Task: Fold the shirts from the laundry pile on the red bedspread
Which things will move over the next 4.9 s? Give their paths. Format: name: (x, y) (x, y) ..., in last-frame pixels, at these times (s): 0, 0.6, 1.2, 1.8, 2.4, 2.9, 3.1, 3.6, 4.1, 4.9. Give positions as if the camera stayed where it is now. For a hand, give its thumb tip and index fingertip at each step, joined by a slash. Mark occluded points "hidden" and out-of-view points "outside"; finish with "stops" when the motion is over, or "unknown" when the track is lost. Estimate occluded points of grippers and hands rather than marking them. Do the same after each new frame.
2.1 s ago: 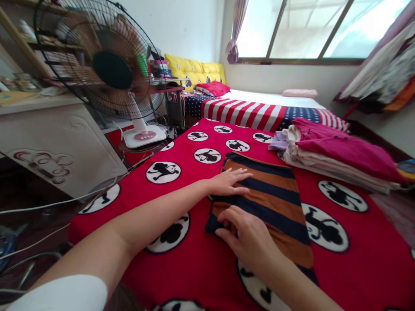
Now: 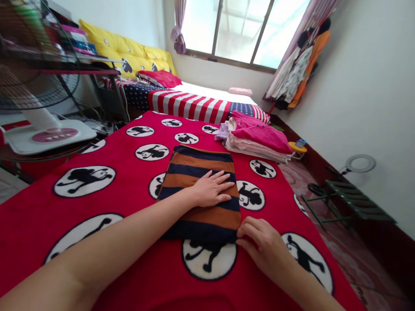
brown and navy striped shirt: (198, 190) (199, 194) (201, 194) (201, 199) (203, 196) (202, 186) (194, 161) (203, 141) (222, 190) (214, 194)
left hand: (233, 198)/(236, 186) (225, 180)/(229, 174) (197, 171)/(198, 165) (208, 164)/(205, 154) (176, 168)/(179, 160) (156, 212)/(163, 214) (136, 138)/(142, 139) (228, 67)/(231, 70) (212, 179)/(219, 168) (217, 174)/(219, 168)
right hand: (243, 239)/(242, 242) (232, 241)/(232, 237) (208, 205)/(202, 207) (209, 169)/(212, 157) (235, 179)/(236, 171) (244, 213)/(233, 210) (234, 172)/(231, 170) (271, 133)/(262, 130) (271, 192)/(267, 189) (227, 161)/(232, 149)

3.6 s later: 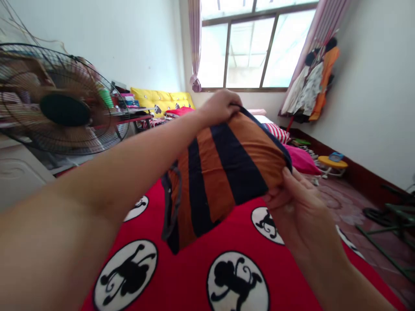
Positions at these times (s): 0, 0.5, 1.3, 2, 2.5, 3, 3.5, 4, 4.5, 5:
brown and navy striped shirt: (220, 173) (244, 219) (236, 221) (235, 214) stops
left hand: (236, 112)/(239, 112) (232, 207)/(238, 195) (237, 201)/(239, 194) (268, 230)/(269, 212) (296, 267)/(300, 241) (294, 275)/(305, 258) (263, 223)/(265, 208) (263, 224)/(265, 209) unknown
right hand: (281, 169)/(272, 165) (299, 223)/(295, 219) (247, 185)/(251, 173) (290, 204)/(286, 206) (268, 181)/(267, 184) (269, 184)/(269, 184) (299, 239)/(300, 241) (310, 247)/(311, 252) (313, 254)/(313, 256) (311, 258)/(310, 260)

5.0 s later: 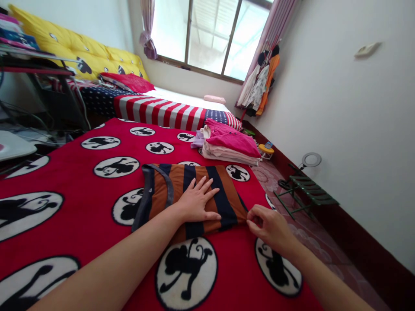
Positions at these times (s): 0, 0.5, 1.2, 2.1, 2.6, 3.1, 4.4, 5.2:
brown and navy striped shirt: (189, 199) (194, 203) (195, 200) (199, 203) (208, 116) (232, 137) (229, 136) (229, 136)
left hand: (221, 218)/(220, 189) (201, 207)/(206, 185) (145, 177)/(146, 167) (147, 162)/(148, 158) (147, 162)/(147, 158) (148, 164)/(149, 161) (195, 159)/(194, 158) (187, 157)/(190, 155)
right hand: (250, 222)/(249, 224) (222, 198)/(222, 194) (228, 192)/(235, 185) (224, 179)/(219, 161) (227, 70)/(221, 58) (247, 140)/(249, 136) (190, 208)/(185, 202) (230, 139)/(228, 136)

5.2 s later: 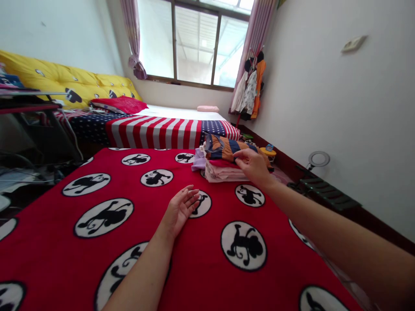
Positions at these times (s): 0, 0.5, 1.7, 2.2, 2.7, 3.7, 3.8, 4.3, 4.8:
brown and navy striped shirt: (228, 149) (230, 149) (146, 218) stops
magenta shirt: (222, 162) (222, 162) (222, 162) (237, 156) (237, 160) (122, 169) (110, 170) (110, 167) (63, 161)
pale pink shirt: (226, 171) (226, 171) (226, 171) (236, 173) (235, 178) (126, 195) (106, 197) (93, 203) (93, 203)
stack of folded clothes: (227, 177) (227, 177) (227, 177) (237, 178) (236, 183) (136, 197) (123, 198) (130, 197) (130, 197)
left hand: (188, 191)/(192, 187) (187, 190)/(188, 185) (143, 168)/(140, 160) (226, 160)/(205, 150) (223, 171)/(213, 161) unknown
right hand: (236, 162)/(234, 158) (243, 155)/(244, 158) (224, 159)/(223, 159) unknown

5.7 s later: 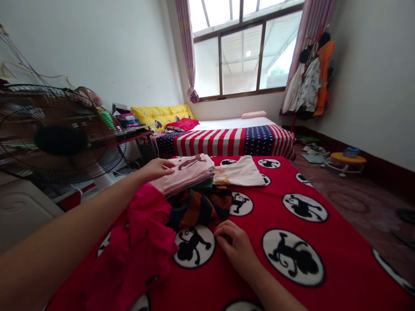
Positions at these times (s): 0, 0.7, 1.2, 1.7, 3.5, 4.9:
pale pink shirt: (185, 172) (185, 171) (146, 181) hidden (36, 263) (36, 263)
left hand: (177, 175)/(176, 170) (178, 148)/(172, 147) (145, 154)/(141, 152) unknown
right hand: (221, 238)/(215, 239) (222, 238)/(216, 239) (220, 238)/(215, 241) (219, 239)/(215, 242) (223, 230)/(220, 224) (222, 235)/(218, 236)

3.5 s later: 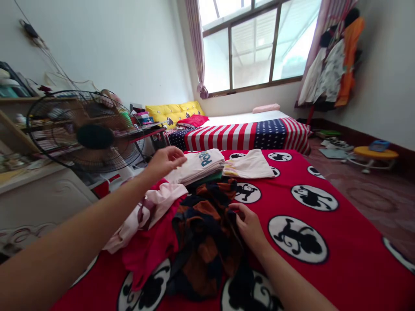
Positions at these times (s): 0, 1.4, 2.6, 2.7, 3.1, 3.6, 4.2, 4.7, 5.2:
brown and navy striped shirt: (207, 238) hidden (132, 228) stops
white shirt with blue lettering: (198, 165) (198, 165) (176, 169) (175, 169) (173, 150) (178, 179) (185, 218) (201, 219) (256, 233)
right hand: (232, 211)/(229, 208) (231, 216)/(227, 217) (231, 217)/(226, 218) (231, 217)/(226, 218) (230, 217)/(226, 218) (229, 217)/(226, 217) (225, 212)/(224, 205) (222, 227)/(213, 198) (312, 238)/(300, 234)

